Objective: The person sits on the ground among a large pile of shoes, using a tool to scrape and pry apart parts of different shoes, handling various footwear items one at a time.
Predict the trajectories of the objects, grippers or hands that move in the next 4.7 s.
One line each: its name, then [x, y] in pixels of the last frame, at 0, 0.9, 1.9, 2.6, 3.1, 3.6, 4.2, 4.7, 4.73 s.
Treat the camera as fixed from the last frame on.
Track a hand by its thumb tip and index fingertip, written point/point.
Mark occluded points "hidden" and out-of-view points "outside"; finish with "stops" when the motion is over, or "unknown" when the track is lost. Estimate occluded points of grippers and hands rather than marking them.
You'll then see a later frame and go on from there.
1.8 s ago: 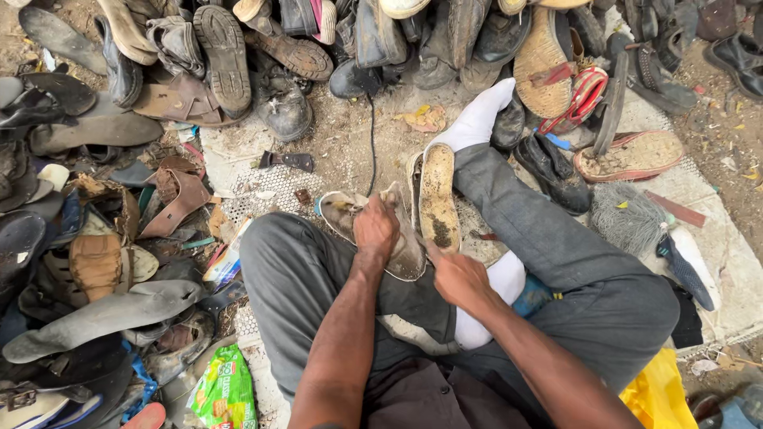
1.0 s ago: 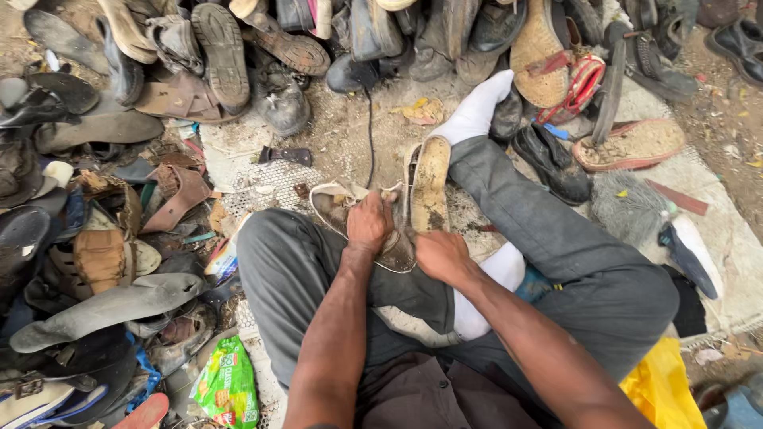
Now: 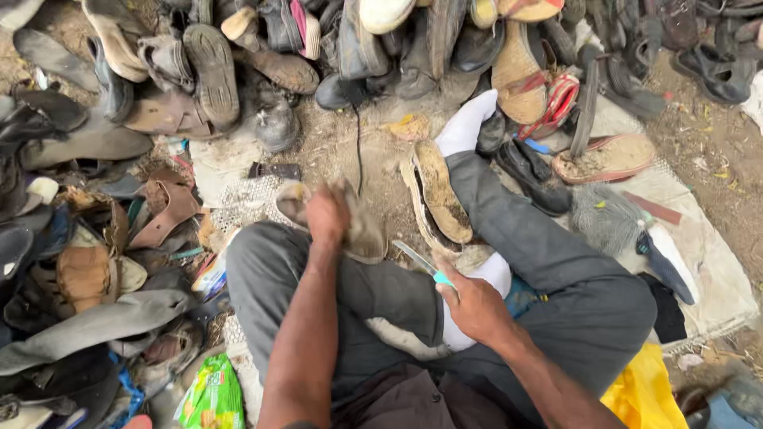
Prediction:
knife with teal handle: [427, 267] [369, 192] [460, 235] outside [417, 240] [430, 222] [435, 231] [421, 213] [419, 211]
white-rimmed shoe sole: [424, 214] [424, 214] [435, 233] hidden hidden hidden hidden hidden hidden
dirty tan insole: [441, 191] [330, 186] hidden hidden hidden hidden hidden hidden hidden
dark grey sandal: hidden [413, 73] [413, 73] [413, 73] [413, 73] [363, 170] [391, 208] stops
left hand: [336, 187]/[328, 189] [365, 192]/[353, 191] [265, 197]/[261, 186] [339, 180]/[330, 176] [404, 84]/[395, 86] [365, 209]/[363, 201] [413, 231]/[395, 195] [398, 211]/[391, 211] [399, 211]/[392, 210]
right hand: [443, 290]/[440, 258] [363, 216]/[376, 210] [438, 262]/[444, 259] outside [416, 255]/[420, 261] [423, 241]/[422, 249] [433, 243]/[430, 251] [429, 225]/[428, 217] [427, 221]/[426, 213]

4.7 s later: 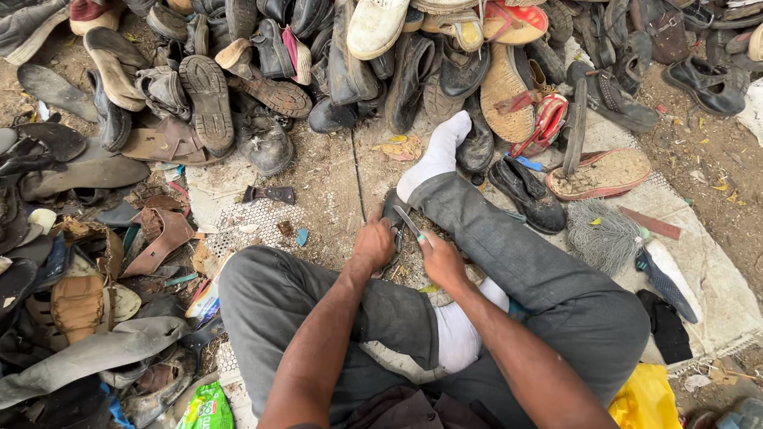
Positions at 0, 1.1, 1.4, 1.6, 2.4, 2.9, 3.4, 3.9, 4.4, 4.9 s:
knife with teal handle: [414, 230] [416, 240] [416, 251] [404, 230] [419, 234] [414, 228] [391, 207] [393, 219] [376, 204] [374, 212]
grey sandal strap: hidden [393, 215] [394, 219] [393, 217] hidden hidden hidden hidden hidden [342, 211]
left hand: [393, 230]/[387, 229] [391, 234]/[387, 236] [397, 231]/[392, 230] [393, 231]/[388, 236] [395, 227]/[383, 214] [395, 211]/[381, 206] [382, 211]/[376, 215] [380, 208]/[374, 208] [377, 209]/[371, 213] [348, 208]/[345, 211]
right hand: [422, 240]/[421, 232] [424, 257]/[421, 239] [420, 266]/[417, 247] [411, 251]/[411, 235] [421, 254]/[424, 238] [421, 249]/[423, 232] [402, 221]/[399, 207] [405, 238]/[403, 219] [398, 239]/[393, 213] [384, 233]/[382, 216]

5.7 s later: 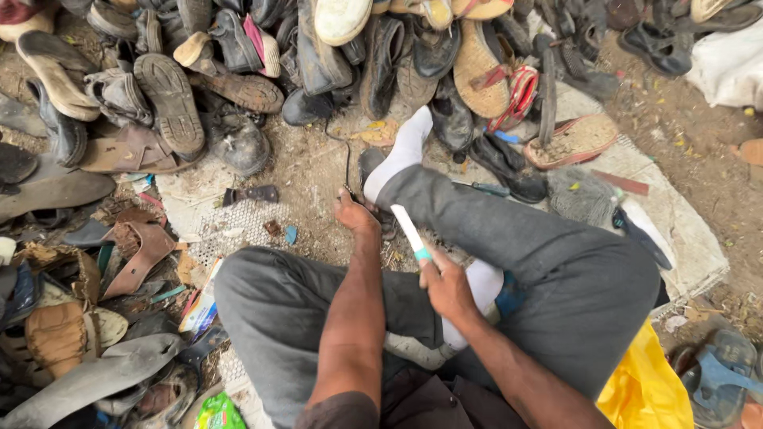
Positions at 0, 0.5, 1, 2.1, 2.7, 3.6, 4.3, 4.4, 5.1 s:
knife with teal handle: [412, 236] [400, 228] [401, 227] [413, 227] [409, 221] [406, 233] [412, 219] [404, 231] [405, 258]
dark grey sandal: [374, 188] [371, 188] [373, 186] [371, 187] [377, 179] [346, 305] hidden hidden hidden
grey sandal strap: [355, 200] [368, 218] [369, 217] [183, 213] hidden hidden hidden hidden hidden
brown flat sandal: [129, 154] [129, 154] [129, 154] [129, 154] [129, 154] [129, 154] [129, 154] [129, 154] [90, 163]
brown leather sandal strap: [143, 150] [143, 150] [143, 150] [143, 150] [143, 150] [143, 150] [143, 150] [143, 150] [221, 157]
left hand: [333, 189]/[345, 196] [341, 209]/[358, 222] [343, 212]/[359, 222] [172, 251]/[180, 230] [365, 188]/[360, 204] [321, 297]/[323, 310] outside [132, 315]/[125, 310] [129, 139]/[111, 151]
right hand: [423, 262]/[420, 239] [411, 242]/[405, 222] [418, 246]/[409, 227] [418, 243]/[420, 221] [413, 240]/[421, 239] [399, 246]/[407, 255] [405, 237]/[414, 247] [399, 247]/[413, 247] [403, 265]/[416, 263]

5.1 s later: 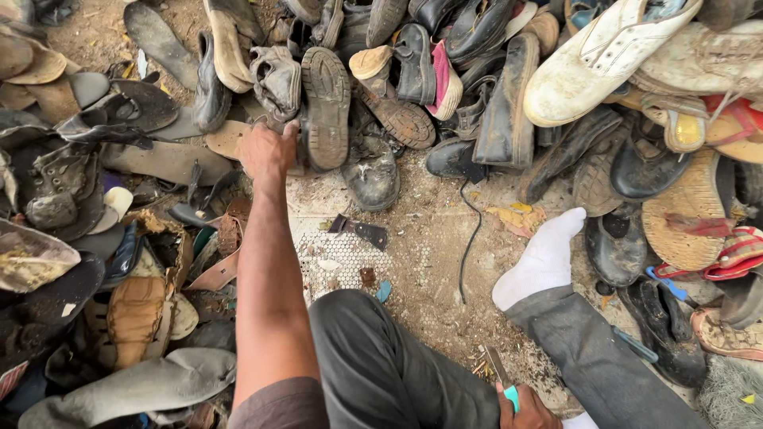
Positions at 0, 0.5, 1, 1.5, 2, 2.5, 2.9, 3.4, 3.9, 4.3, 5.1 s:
knife with teal handle: [503, 380] [524, 373] [537, 381] [523, 340] [503, 295] [495, 307] [499, 348] [496, 336] [488, 354] [487, 362] [492, 371]
brown flat sandal: [250, 144] [431, 217] [487, 321] [472, 316] [476, 320] [482, 317] [484, 322] [484, 314] stops
brown leather sandal strap: [375, 204] [440, 246] [478, 332] [469, 326] [470, 328] [473, 326] [472, 330] [474, 320] [470, 319] stops
left hand: [293, 131]/[270, 134] [433, 252]/[435, 245] [496, 351]/[481, 301] [478, 310]/[469, 296] [479, 312]/[472, 293] [481, 312]/[482, 293] [479, 302]/[470, 294] [479, 282]/[463, 283] [474, 276]/[456, 279] [469, 271]/[454, 272] [466, 267]/[448, 271]
right hand: [499, 389]/[514, 394] [517, 384]/[530, 392] [526, 400]/[534, 398] [531, 364]/[532, 356] [512, 320]/[512, 321] [507, 331]/[505, 326] [508, 369]/[509, 364] [506, 359]/[504, 356] [496, 371]/[495, 366] [496, 375]/[492, 371] [498, 393]/[495, 391]

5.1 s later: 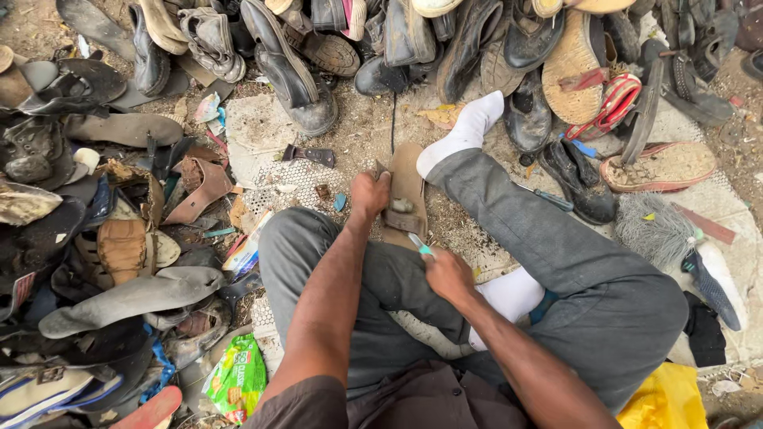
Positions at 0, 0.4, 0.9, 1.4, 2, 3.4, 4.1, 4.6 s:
knife with teal handle: [421, 245] [440, 239] [382, 182] [393, 198] [404, 230] [448, 229] [441, 224] [420, 241]
brown flat sandal: [405, 198] [402, 205] [395, 208] [397, 204] [410, 198] [415, 209] [406, 214] [406, 214]
brown leather sandal strap: [398, 212] [377, 188] [363, 190] [368, 191] [362, 190] hidden [195, 191] hidden
left hand: [388, 174]/[377, 184] [383, 197]/[361, 185] [371, 193]/[352, 196] [370, 194]/[355, 193] [368, 184]/[360, 190] [423, 204]/[411, 167] [182, 206]/[158, 206] [135, 282]/[130, 269]
right hand: [427, 259]/[428, 262] [448, 262]/[450, 257] [399, 202]/[392, 184] [407, 218]/[402, 198] [419, 247]/[410, 229] [450, 248]/[451, 240] [446, 245]/[445, 238] [420, 263]/[435, 264]

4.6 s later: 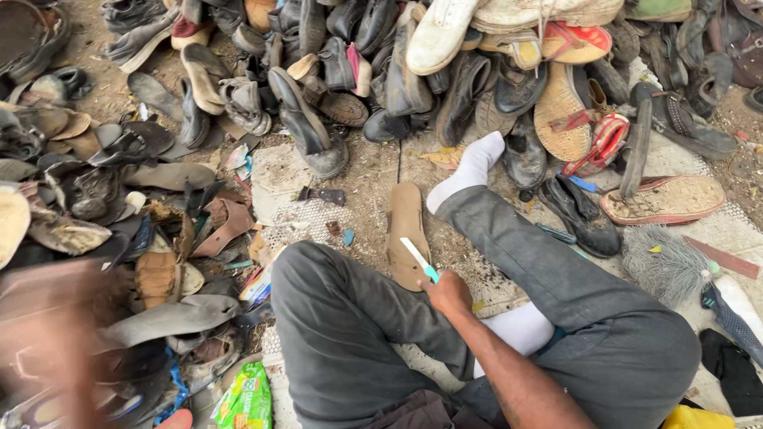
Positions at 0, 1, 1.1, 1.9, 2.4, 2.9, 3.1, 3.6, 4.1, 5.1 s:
knife with teal handle: [421, 261] [422, 243] [421, 241] [431, 247] [427, 244] [435, 241] [421, 239] [417, 250] [410, 236] [391, 255]
black shoe with dusty treaded sole: [299, 112] [299, 112] [299, 112] [282, 96] [374, 211] [399, 211] stops
left hand: [162, 289]/[159, 279] [135, 357]/[126, 352] [124, 360]/[110, 357] [312, 115]/[297, 125] [352, 240]/[354, 219] [399, 237]/[389, 222] [397, 235]/[387, 228] [396, 231]/[374, 210] [393, 229]/[380, 212] [395, 230]/[384, 231]
right hand: [421, 282]/[436, 284] [422, 260]/[426, 272] [422, 264]/[424, 273] [430, 260]/[438, 268] [436, 259]/[442, 270] [444, 260]/[446, 261] [429, 255]/[434, 248] [427, 265]/[431, 260] [417, 251]/[421, 251] [394, 262]/[399, 269]

